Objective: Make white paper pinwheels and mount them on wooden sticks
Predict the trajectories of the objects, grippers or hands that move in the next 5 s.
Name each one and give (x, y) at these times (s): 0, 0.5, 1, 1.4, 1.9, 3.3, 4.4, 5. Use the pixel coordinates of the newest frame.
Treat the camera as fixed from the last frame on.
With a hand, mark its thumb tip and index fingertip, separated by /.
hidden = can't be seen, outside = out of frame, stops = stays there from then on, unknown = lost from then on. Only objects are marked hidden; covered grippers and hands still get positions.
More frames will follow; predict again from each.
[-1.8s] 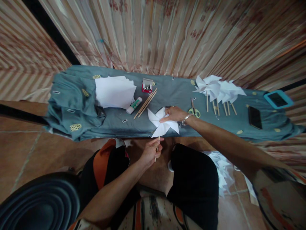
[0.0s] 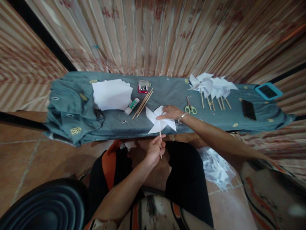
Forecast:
white paper pinwheel on a wooden stick: (160, 120) (160, 118) (166, 107) (172, 93) (173, 92) (172, 92) (171, 93) (169, 92)
left hand: (163, 135)/(165, 136) (163, 133)/(165, 133) (169, 124)/(170, 124) (173, 113)/(171, 113) (172, 110)/(167, 112) (168, 111)/(166, 111) stops
right hand: (156, 119)/(163, 117) (156, 109)/(165, 116) (174, 97)/(170, 110) (188, 94)/(179, 102) (182, 99)/(179, 101) (179, 100)/(174, 106) (185, 96)/(182, 100) (178, 102)/(175, 105)

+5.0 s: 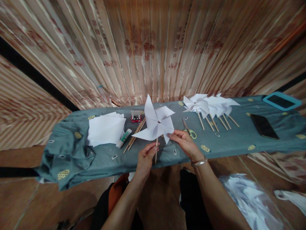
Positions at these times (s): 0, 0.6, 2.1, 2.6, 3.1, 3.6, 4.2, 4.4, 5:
white paper pinwheel on a wooden stick: (158, 123) (158, 123) (170, 125) (165, 124) (161, 124) (162, 123) (161, 123) (163, 124) (166, 126)
left hand: (158, 146)/(159, 144) (161, 148)/(159, 143) (169, 151)/(168, 147) (167, 149)/(165, 146) (165, 149)/(163, 145) (165, 150)/(162, 144) (165, 150)/(162, 146) (165, 151)/(163, 147) (167, 153)/(163, 148)
right hand: (167, 135)/(167, 137) (161, 141)/(159, 140) (185, 124)/(183, 124) (179, 128)/(179, 130) (173, 135)/(174, 137) (168, 138)/(166, 139) (171, 138)/(168, 140) (184, 126)/(183, 131) (187, 122)/(188, 122)

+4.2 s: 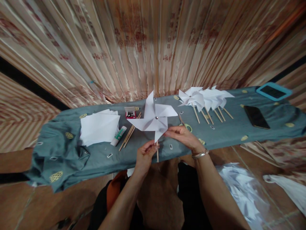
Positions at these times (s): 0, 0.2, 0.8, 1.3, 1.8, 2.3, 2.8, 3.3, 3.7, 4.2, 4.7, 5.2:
white paper pinwheel on a wooden stick: (156, 119) (157, 120) (160, 121) (155, 120) (149, 118) (147, 118) (149, 118) (153, 118) (159, 118) (152, 115) (149, 114) (150, 113)
left hand: (160, 146)/(157, 142) (160, 147)/(158, 143) (162, 149)/(159, 144) (159, 146)/(157, 142) (155, 144)/(153, 139) (155, 144)/(153, 139) (156, 144)/(154, 139) (159, 144)/(156, 140) (162, 144)/(160, 141) (158, 138)/(156, 135) stops
right hand: (165, 134)/(163, 136) (179, 121)/(178, 126) (182, 117)/(182, 116) (175, 120)/(175, 122) (165, 127)/(164, 131) (157, 134)/(160, 140) (155, 138)/(155, 143) (178, 119)/(178, 122) (178, 116)/(178, 116) (168, 121)/(169, 123) (161, 125)/(165, 132) (157, 130)/(156, 134)

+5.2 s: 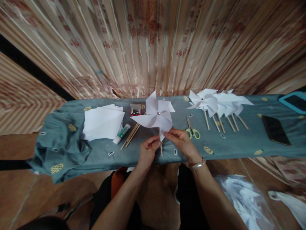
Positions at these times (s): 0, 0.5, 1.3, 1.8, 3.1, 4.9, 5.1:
white paper pinwheel on a wooden stick: (158, 114) (156, 113) (152, 111) (170, 100) (195, 102) stops
left hand: (163, 142)/(160, 137) (163, 140)/(161, 136) (163, 137)/(160, 134) (163, 138)/(159, 131) (160, 137)/(158, 131) (159, 169)/(162, 171) (169, 181)/(170, 183)
right hand: (164, 134)/(162, 137) (163, 139)/(163, 142) (160, 144)/(160, 146) (184, 127)/(184, 130) (204, 120)/(205, 123) (73, 160)/(83, 163) (106, 144)/(111, 136)

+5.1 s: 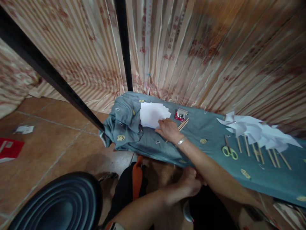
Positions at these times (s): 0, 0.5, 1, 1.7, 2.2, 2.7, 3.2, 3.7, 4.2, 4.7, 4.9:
square white paper sheet: (154, 115) (154, 115) (151, 117) (223, 129) (205, 143) (204, 142) (206, 141) (200, 140) (198, 140) stops
left hand: (209, 181)/(210, 184) (208, 182)/(209, 180) (203, 178)/(209, 181) (202, 163)/(203, 163) (190, 149)/(197, 144) (186, 143)/(189, 143) (192, 151)/(192, 150) (192, 151)/(192, 150) (192, 151)/(192, 151) (191, 151)/(190, 151) (193, 150)/(192, 148)
right hand: (157, 131)/(160, 126) (159, 127)/(160, 128) (162, 117)/(163, 120) (230, 140)/(225, 139) (211, 162)/(206, 158) (217, 160)/(212, 156) (221, 146)/(216, 144) (204, 132)/(200, 132) (198, 131)/(196, 131) stops

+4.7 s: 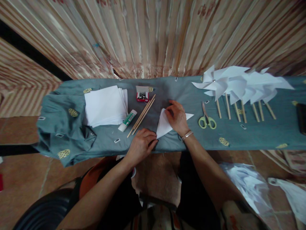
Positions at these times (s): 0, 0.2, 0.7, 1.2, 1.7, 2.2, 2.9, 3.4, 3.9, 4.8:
square white paper sheet: (165, 124) (165, 124) (165, 122) (165, 122) (164, 121) (167, 120) (177, 129) (176, 128) (173, 129) (173, 128)
left hand: (157, 141)/(158, 140) (158, 141)/(159, 137) (167, 151)/(170, 136) (166, 150)/(167, 135) (166, 149)/(167, 134) (163, 143)/(162, 124) (164, 135)/(165, 129) (159, 132)/(161, 124) stops
right hand: (166, 111)/(165, 111) (167, 111)/(165, 111) (166, 111)/(164, 111) (166, 111)/(164, 108) (167, 110)/(165, 105) (169, 114)/(170, 109) (182, 131)/(185, 135) (184, 127)/(185, 120) stops

